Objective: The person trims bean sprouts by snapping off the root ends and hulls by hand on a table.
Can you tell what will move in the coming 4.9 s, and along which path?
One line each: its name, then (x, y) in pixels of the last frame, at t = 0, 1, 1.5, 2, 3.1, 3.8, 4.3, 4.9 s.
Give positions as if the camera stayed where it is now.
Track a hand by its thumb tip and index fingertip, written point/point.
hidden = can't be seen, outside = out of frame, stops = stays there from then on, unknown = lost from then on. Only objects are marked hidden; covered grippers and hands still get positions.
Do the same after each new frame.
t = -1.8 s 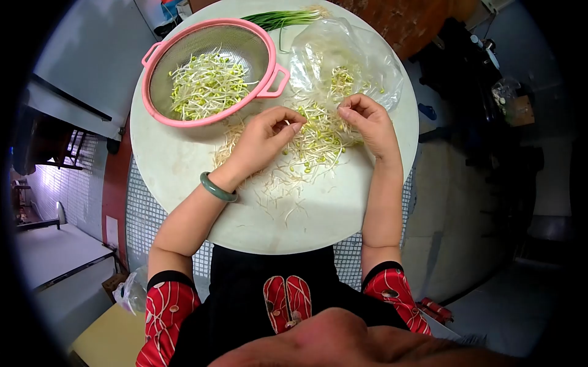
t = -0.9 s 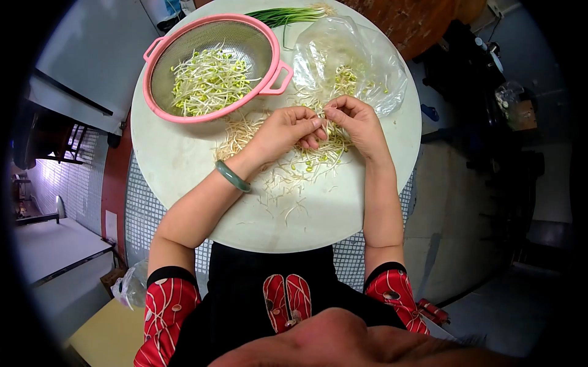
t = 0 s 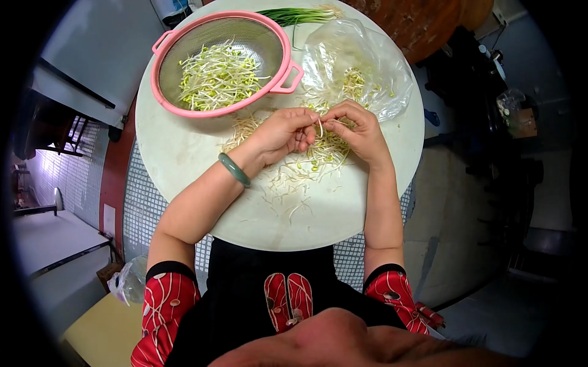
small bunch of bean sprouts: (320, 125) (326, 110) (320, 111) (329, 105) (319, 117) hidden hidden hidden
small bunch of bean sprouts: hidden hidden hidden hidden hidden hidden (325, 131) (335, 114)
left hand: (315, 114)/(318, 123) (314, 111)/(323, 126) (313, 113)/(322, 124) (314, 115)/(320, 104) (315, 120)/(319, 127) (242, 67)/(239, 51) (300, 114)/(313, 104) (322, 126)/(324, 117)
right hand: (328, 126)/(328, 121) (341, 107)/(340, 102) (332, 107)/(331, 103) (343, 104)/(341, 100) (325, 117)/(328, 115) (303, 146)/(302, 144) (330, 137)/(331, 125) (339, 116)/(337, 110)

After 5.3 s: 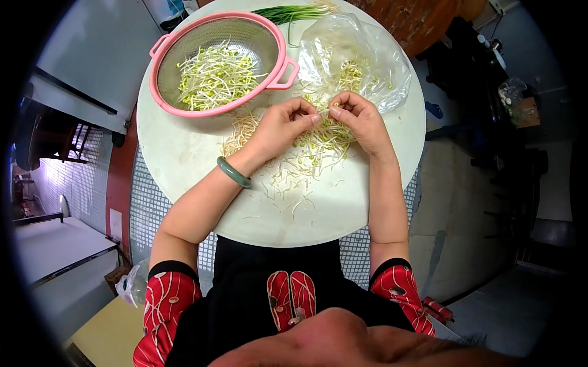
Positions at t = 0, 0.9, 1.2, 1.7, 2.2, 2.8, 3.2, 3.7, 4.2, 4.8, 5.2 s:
small bunch of bean sprouts: (325, 110) (362, 100) (320, 111) (323, 113) (307, 108) (306, 106) (303, 102) (297, 97) hidden hidden hidden
small bunch of bean sprouts: hidden hidden hidden hidden hidden hidden hidden hidden hidden (321, 115) (336, 96)
loose sprout root trimmings: (288, 186) (288, 186) (288, 186) (288, 186) (288, 186) (288, 186) (288, 186) (288, 186) (288, 186) (288, 186) (294, 162)
left hand: (316, 119)/(314, 119) (308, 107)/(312, 111) (312, 112)/(317, 119) (317, 121)/(320, 126) (308, 104)/(315, 107) (305, 102)/(312, 102) (302, 101)/(310, 102) (294, 94)/(304, 93) (241, 79)/(237, 68) (300, 239)/(315, 226) (276, 183)/(296, 171)
right hand: (332, 111)/(330, 106) (356, 103)/(358, 95) (329, 112)/(325, 107) (329, 113)/(326, 104) (312, 113)/(308, 110) (312, 117)/(310, 117) (317, 113)/(313, 116) (313, 118)/(311, 115) (288, 160)/(286, 155) (322, 114)/(326, 110) (343, 98)/(339, 95)

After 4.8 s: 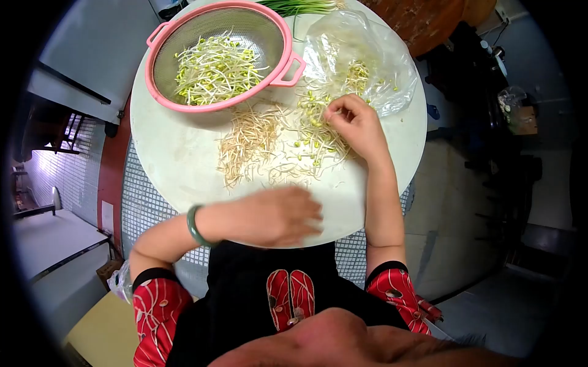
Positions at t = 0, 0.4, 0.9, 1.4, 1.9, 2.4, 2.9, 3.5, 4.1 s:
small bunch of bean sprouts: (326, 115) (343, 97) (322, 114) (324, 105) (316, 117) (331, 102) (321, 107) (342, 104) (336, 91)
loose sprout root trimmings: (288, 176) (296, 163) (286, 162) stops
left hand: (301, 243)/(317, 230) (276, 184)/(297, 173) (312, 115)/(309, 108) (308, 114)/(307, 114) (307, 118)/(304, 117) (311, 119)/(311, 120) (309, 110)/(310, 110) (306, 118)/(305, 119) (299, 110)/(301, 110)
right hand: (327, 115)/(331, 110) (351, 100)/(346, 95) (329, 116)/(324, 113) (337, 106)/(335, 103) (323, 121)/(328, 116) (338, 105)/(336, 103) (331, 112)/(330, 108) (347, 106)/(347, 102) (340, 95)/(339, 94)

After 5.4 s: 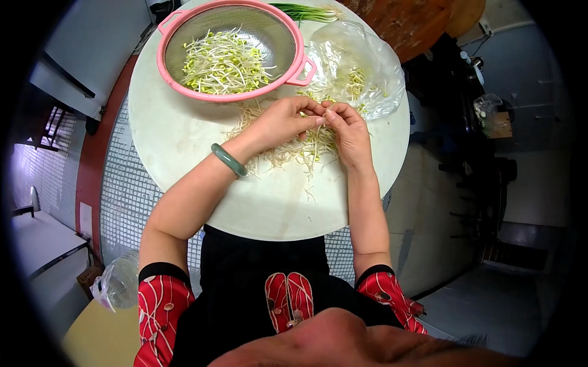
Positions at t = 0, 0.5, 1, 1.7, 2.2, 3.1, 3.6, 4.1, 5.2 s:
small bunch of bean sprouts: (324, 114) (320, 118) (349, 114) (319, 117) (335, 114) (332, 114) (367, 67) hidden hidden
bean sprout: hidden hidden hidden hidden hidden hidden hidden (330, 102) (364, 62)
left hand: (324, 121)/(322, 118) (319, 114)/(318, 118) (319, 115)/(319, 120) (320, 112)/(319, 113) (323, 119)/(324, 122) (322, 117)/(321, 120) (320, 156)/(315, 159) (300, 163)/(293, 156) (315, 127)/(315, 127)
right hand: (330, 111)/(329, 110) (332, 113)/(329, 111) (357, 110)/(357, 105) (318, 124)/(317, 122) (340, 113)/(335, 112) (328, 119)/(328, 114) (352, 73)/(352, 63) (332, 103)/(337, 105) (356, 82)/(359, 80)

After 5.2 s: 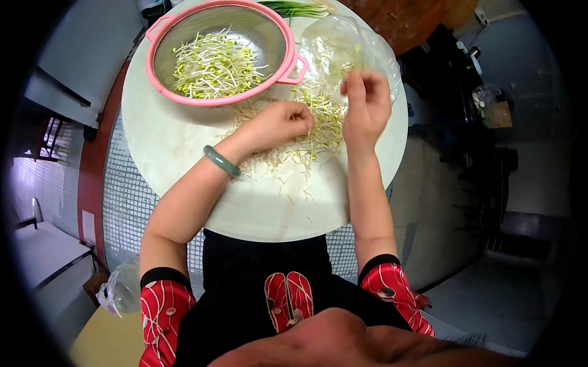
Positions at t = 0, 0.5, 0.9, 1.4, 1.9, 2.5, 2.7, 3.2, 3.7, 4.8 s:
bean sprout: hidden (312, 109) (341, 100) (320, 110) (298, 45) hidden hidden hidden hidden hidden
small bunch of bean sprouts: hidden hidden hidden hidden hidden (319, 105) (318, 104) (346, 97) (356, 99) (317, 112)
left hand: (310, 126)/(310, 126) (299, 151)/(297, 149) (309, 126)/(306, 123) (315, 119)/(313, 125) (301, 171)/(290, 162) (303, 145)/(303, 141) (305, 143)/(304, 139) (304, 118)/(305, 112) (309, 120)/(310, 113) (314, 113)/(317, 113)
right hand: (349, 79)/(352, 76) (316, 112)/(318, 108) (344, 97)/(339, 95) (325, 105)/(324, 101) (301, 53)/(303, 46) (327, 108)/(323, 100) (324, 107)/(322, 101) (347, 95)/(348, 94) (358, 102)/(356, 102) (331, 111)/(327, 112)

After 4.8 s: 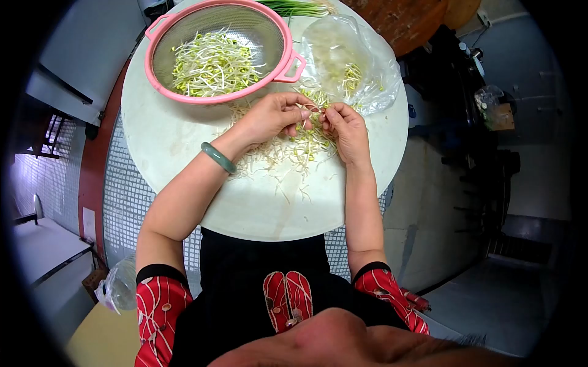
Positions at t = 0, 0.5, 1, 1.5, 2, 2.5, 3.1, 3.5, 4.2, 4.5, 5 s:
small bunch of bean sprouts: (314, 110) (318, 110) (332, 110) (317, 110) (303, 110) (321, 110) (326, 110) hidden hidden hidden hidden
left hand: (310, 112)/(314, 111) (309, 111)/(313, 113) (311, 124)/(311, 127) (301, 94)/(305, 97) (300, 95)/(304, 96) (304, 106)/(305, 103) (301, 108)/(303, 101) (311, 180)/(310, 179) (310, 186)/(314, 179) (316, 149)/(317, 145) (313, 133)/(313, 130)
right hand: (328, 109)/(325, 111) (325, 114)/(321, 113) (339, 107)/(340, 101) (318, 111)/(318, 106) (307, 116)/(309, 113) (326, 113)/(329, 109) (333, 114)/(336, 110) (252, 49)/(252, 24) (331, 129)/(333, 123) (352, 120)/(354, 115) (363, 110)/(363, 101)

